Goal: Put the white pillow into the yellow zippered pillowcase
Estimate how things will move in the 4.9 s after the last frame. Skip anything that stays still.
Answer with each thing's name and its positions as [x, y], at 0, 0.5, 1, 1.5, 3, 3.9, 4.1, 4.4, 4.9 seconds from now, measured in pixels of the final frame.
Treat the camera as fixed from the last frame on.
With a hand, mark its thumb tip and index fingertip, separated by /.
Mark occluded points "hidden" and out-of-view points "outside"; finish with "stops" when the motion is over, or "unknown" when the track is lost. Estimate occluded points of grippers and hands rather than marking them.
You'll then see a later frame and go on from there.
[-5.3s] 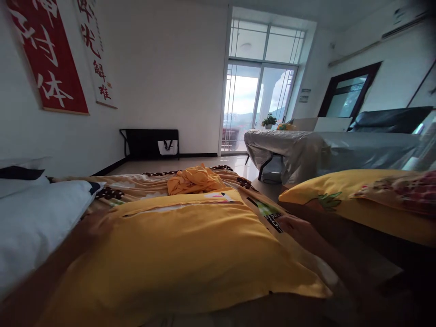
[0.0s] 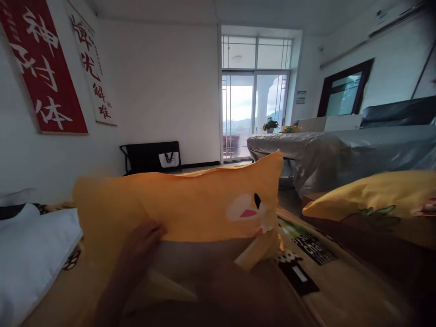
yellow zippered pillowcase with white pillow inside: [181, 232] [179, 229] [181, 231] [179, 234] [201, 225] [200, 229] [199, 229] [192, 232] [202, 230]
left hand: [156, 238]/[165, 232] [160, 235]/[158, 246] [159, 230]/[157, 239] [161, 232]/[159, 239] [149, 247]/[155, 248] [117, 252]/[122, 255] [111, 254]/[114, 258] [104, 264]/[102, 272] [105, 266]/[106, 270]

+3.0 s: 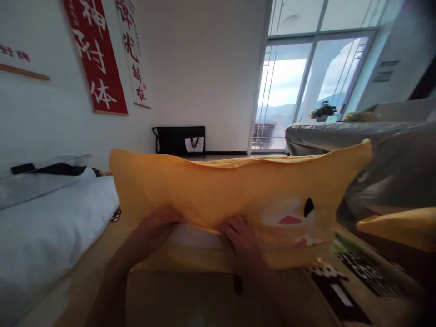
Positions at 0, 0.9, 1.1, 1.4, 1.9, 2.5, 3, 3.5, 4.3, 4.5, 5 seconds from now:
yellow zippered pillowcase with white pillow inside: [228, 213] [227, 217] [226, 217] [220, 219] [228, 219] [230, 216] [220, 214] [223, 215] [217, 213] [218, 214] [213, 216]
left hand: [176, 223]/[181, 224] [149, 220]/[152, 223] [144, 220]/[146, 225] [138, 228]/[137, 233] [139, 229]/[139, 232] [141, 226]/[140, 231] [139, 219]/[143, 221] [142, 222]/[146, 220] [153, 209]/[153, 219] [151, 211]/[150, 220] [151, 209]/[155, 213]
right hand: [224, 231]/[218, 232] [224, 230]/[217, 229] [222, 231]/[215, 230] [187, 252]/[178, 248] [142, 235]/[144, 235] [147, 234]/[145, 237] [153, 227]/[149, 236] [154, 230]/[150, 236] [163, 225]/[158, 233] [169, 223]/[164, 228] [189, 224]/[186, 228]

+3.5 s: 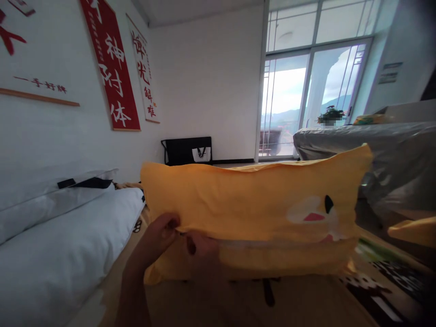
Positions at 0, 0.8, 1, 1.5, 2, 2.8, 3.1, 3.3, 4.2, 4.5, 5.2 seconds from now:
yellow zippered pillowcase with white pillow inside: [251, 221] [244, 219] [244, 220] [241, 222] [240, 222] [237, 224] [236, 224] [234, 224] [231, 225] stops
left hand: [175, 229]/[177, 227] [183, 217]/[183, 227] [181, 218]/[180, 228] [181, 217]/[183, 221] [180, 218]/[181, 222] [181, 217]/[179, 217] [180, 216]/[179, 219] [180, 216]/[179, 218] [177, 217]/[177, 219] stops
right hand: [189, 236]/[184, 242] [195, 232]/[190, 240] [199, 230]/[194, 234] [220, 230]/[217, 234] [264, 231]/[261, 234] [288, 229]/[285, 235] [293, 228]/[289, 234] [301, 228]/[298, 235] [298, 225]/[295, 230] [295, 224]/[292, 230] [313, 221]/[301, 223]

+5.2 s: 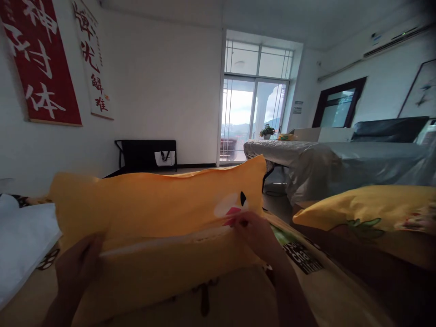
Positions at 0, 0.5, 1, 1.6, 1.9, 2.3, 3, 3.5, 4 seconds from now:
yellow zippered pillowcase with white pillow inside: [163, 238] [165, 235] [182, 229] [178, 232] [180, 232] [177, 230] stops
right hand: [239, 222]/[231, 225] [254, 224]/[252, 231] [262, 229]/[258, 236] [262, 233]/[258, 237] [260, 230]/[259, 231] [263, 228]/[263, 231] [258, 227]/[261, 232] [262, 226]/[262, 228] [259, 225]/[259, 231]

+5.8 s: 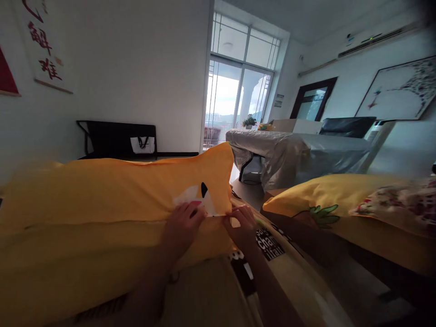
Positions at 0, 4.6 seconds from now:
yellow zippered pillowcase with white pillow inside: [123, 227] [88, 308]
left hand: [202, 214]/[203, 215] outside

